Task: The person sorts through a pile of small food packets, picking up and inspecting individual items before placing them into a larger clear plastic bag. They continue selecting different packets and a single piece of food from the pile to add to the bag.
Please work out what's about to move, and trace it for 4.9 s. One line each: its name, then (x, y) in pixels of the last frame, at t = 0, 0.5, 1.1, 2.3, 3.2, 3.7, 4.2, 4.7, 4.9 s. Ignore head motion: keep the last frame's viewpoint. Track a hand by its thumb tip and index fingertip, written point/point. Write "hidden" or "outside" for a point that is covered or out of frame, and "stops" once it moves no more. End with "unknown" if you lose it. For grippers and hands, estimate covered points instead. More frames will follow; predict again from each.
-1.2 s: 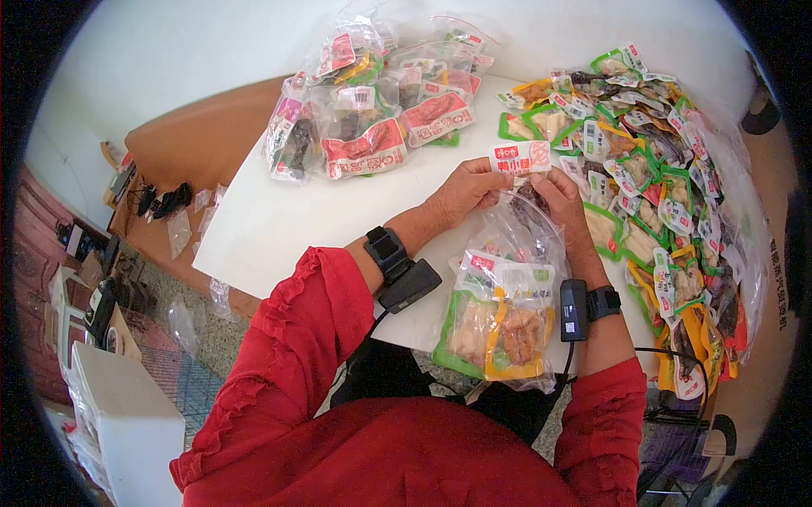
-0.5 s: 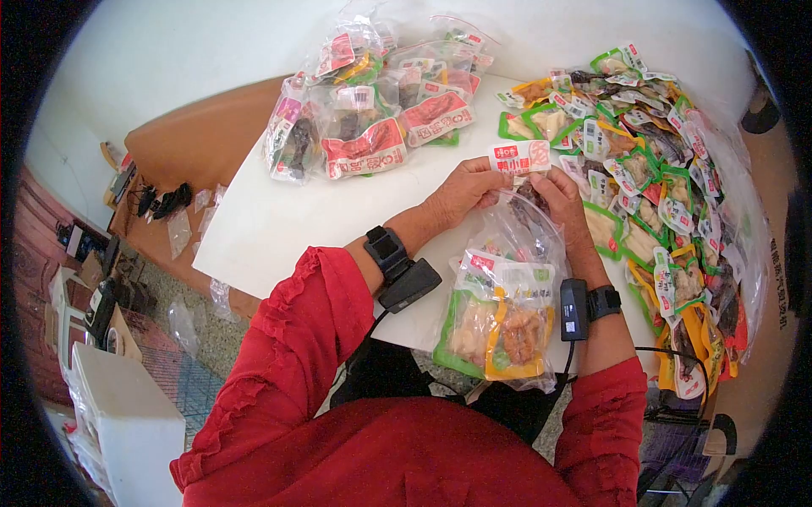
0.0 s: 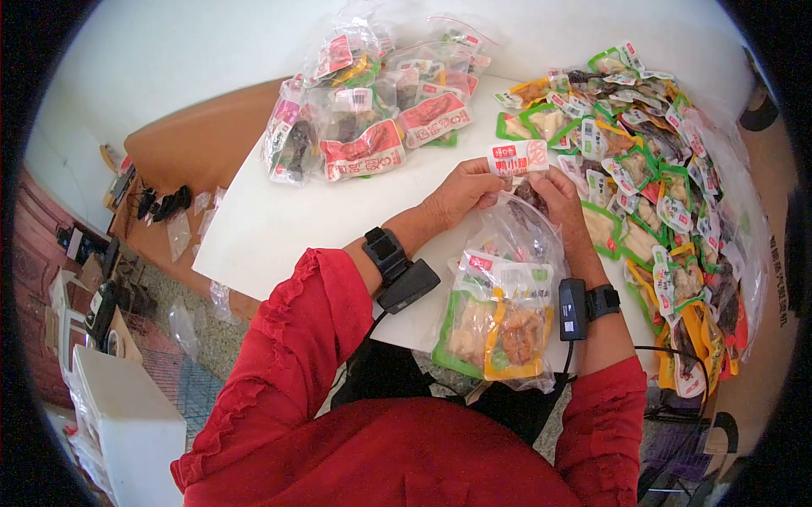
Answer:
vacuum-sealed duck leg packet with red and white label: (523, 191) (522, 191) (522, 191) (537, 180) (563, 168) (559, 166) stops
left hand: (504, 182)/(514, 178) (507, 181)/(516, 175) (509, 178)/(516, 176) (518, 195)/(527, 186) (518, 201)/(515, 199) (518, 203)/(514, 196) (518, 202)/(511, 191) stops
right hand: (535, 178)/(524, 176) (535, 176)/(523, 173) (534, 177)/(525, 179) (554, 165)/(545, 166) (591, 159)/(581, 156) (588, 158)/(577, 160) stops

